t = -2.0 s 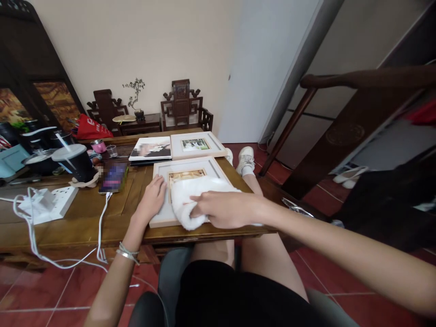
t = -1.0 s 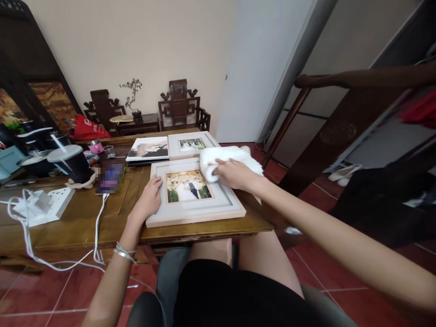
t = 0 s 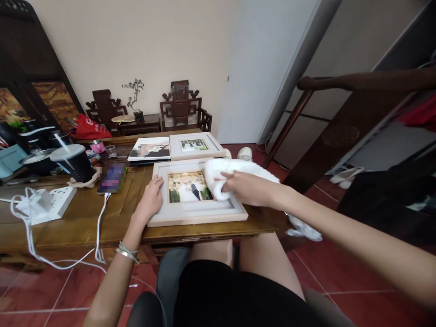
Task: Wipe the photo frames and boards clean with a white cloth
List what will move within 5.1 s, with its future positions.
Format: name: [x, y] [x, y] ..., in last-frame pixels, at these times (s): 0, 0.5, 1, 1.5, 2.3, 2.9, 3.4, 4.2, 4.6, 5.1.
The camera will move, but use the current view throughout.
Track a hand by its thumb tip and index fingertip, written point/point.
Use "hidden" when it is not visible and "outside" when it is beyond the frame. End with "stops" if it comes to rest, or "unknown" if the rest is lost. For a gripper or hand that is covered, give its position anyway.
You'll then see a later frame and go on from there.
white cloth: [235, 174] [215, 163] [225, 199] [205, 161] [198, 164] [190, 176] [182, 198] [185, 174] [188, 158] [234, 184]
left hand: [157, 190]/[166, 180] [158, 191]/[166, 181] [158, 191]/[166, 180] [158, 191]/[166, 181] [158, 190]/[165, 181] [163, 182]/[163, 172] [146, 174]/[158, 167] [155, 191]/[162, 189] stops
right hand: [240, 190]/[228, 200] [216, 176]/[203, 176] [236, 208]/[213, 216] [205, 177]/[194, 176] [196, 180]/[182, 177] [183, 193]/[169, 189] [171, 216]/[168, 218] [179, 191]/[170, 190] [183, 170]/[176, 170] [247, 202]/[227, 211]

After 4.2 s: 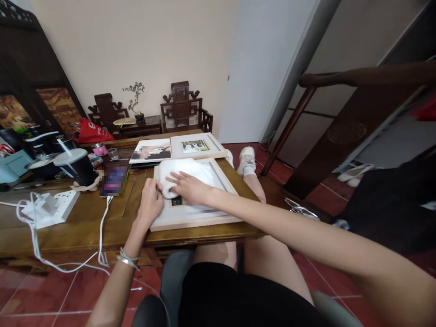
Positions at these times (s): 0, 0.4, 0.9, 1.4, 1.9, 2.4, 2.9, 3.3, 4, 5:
white cloth: [186, 175] [189, 159] [236, 185] [220, 160] [233, 186] [241, 189] [225, 168] [229, 181] [227, 173] [230, 185]
left hand: [157, 193]/[163, 190] [156, 192]/[160, 189] [157, 192]/[161, 189] [156, 194]/[165, 187] [158, 192]/[163, 187] [161, 189]/[159, 187] [161, 189]/[160, 188] [161, 191]/[166, 182] stops
right hand: [181, 192]/[171, 191] [184, 171]/[177, 171] [249, 203]/[230, 212] [226, 175]/[209, 176] [247, 207]/[223, 212] [256, 215]/[234, 218] [235, 187]/[218, 192] [237, 196]/[228, 206] [238, 189]/[221, 194] [235, 204]/[219, 209]

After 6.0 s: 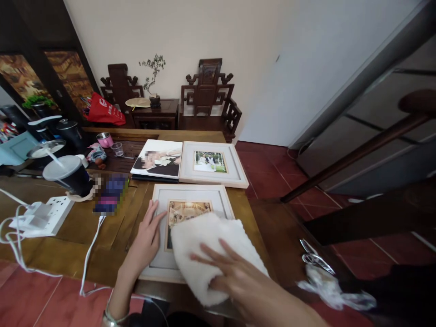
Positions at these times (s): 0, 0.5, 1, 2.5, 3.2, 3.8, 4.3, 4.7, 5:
white cloth: [215, 253] [218, 212] [203, 206] [236, 253] [236, 253] [236, 253] [225, 246] [234, 247] [232, 251]
light wooden frame with golden-toned wedding photo: [189, 226] [189, 226] [189, 226] [171, 161] [214, 151] stops
left hand: [157, 226]/[168, 214] [156, 227]/[170, 213] [161, 219]/[163, 203] [134, 175]/[132, 170] unknown
right hand: [229, 286]/[208, 295] [215, 235]/[199, 231] [195, 233]/[177, 224] [254, 251]/[246, 261] [244, 161]/[245, 167] [266, 191]/[271, 204] [241, 223]/[246, 209] [258, 225]/[261, 210] [260, 230]/[256, 214]

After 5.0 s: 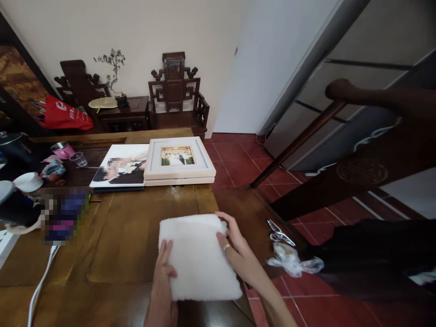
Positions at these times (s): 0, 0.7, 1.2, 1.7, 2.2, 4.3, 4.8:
white cloth: [199, 257] [197, 257] [197, 270] [192, 268] [194, 269] [272, 232] [294, 241]
white photo board with bride and groom close-up: [121, 165] [121, 165] [121, 165] [121, 165] [121, 165] [67, 178] [131, 273]
left hand: [169, 273]/[177, 247] [172, 293]/[182, 258] [170, 241]/[171, 240] [168, 278]/[166, 243] [173, 302]/[184, 273] [31, 170]/[22, 176] [89, 227]/[89, 227]
right hand: [219, 233]/[217, 215] [209, 233]/[206, 213] [195, 316]/[179, 290] [220, 317]/[213, 311] [207, 318]/[207, 307] [265, 246]/[277, 226] [286, 260]/[299, 239]

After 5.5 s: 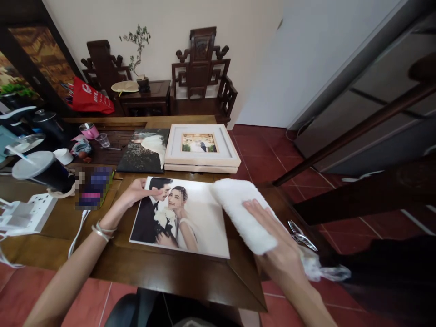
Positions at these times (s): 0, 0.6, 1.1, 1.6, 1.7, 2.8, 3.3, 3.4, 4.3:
white cloth: [247, 212] [229, 210] [162, 185] [218, 192] [225, 191] [218, 194] [221, 227] [218, 202] [210, 197]
left hand: [162, 192]/[158, 187] [155, 224]/[152, 203] [157, 227]/[157, 208] [157, 225]/[159, 209] [159, 224]/[161, 211] [159, 214]/[160, 195] [157, 212]/[159, 193] stops
right hand: [251, 229]/[244, 203] [238, 239]/[210, 230] [157, 201]/[152, 205] [222, 210]/[203, 208] [226, 210]/[212, 209] [207, 214]/[203, 219] [214, 257]/[211, 267] [209, 226]/[204, 233] [198, 215]/[193, 218]

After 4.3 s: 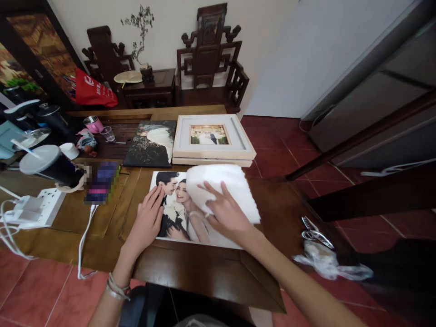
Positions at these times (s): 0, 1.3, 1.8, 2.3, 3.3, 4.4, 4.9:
white cloth: [221, 192] [210, 250] [185, 195] [221, 221] [233, 224] [232, 238] [227, 196]
left hand: [162, 207]/[167, 189] [161, 206]/[164, 187] [149, 204]/[149, 184] [163, 212]/[166, 193] [163, 211]/[167, 195] stops
right hand: [209, 211]/[203, 213] [189, 299]/[186, 287] [163, 223]/[163, 216] [209, 249]/[206, 256] [223, 253]/[221, 262] [224, 273]/[223, 283] [212, 213]/[209, 218]

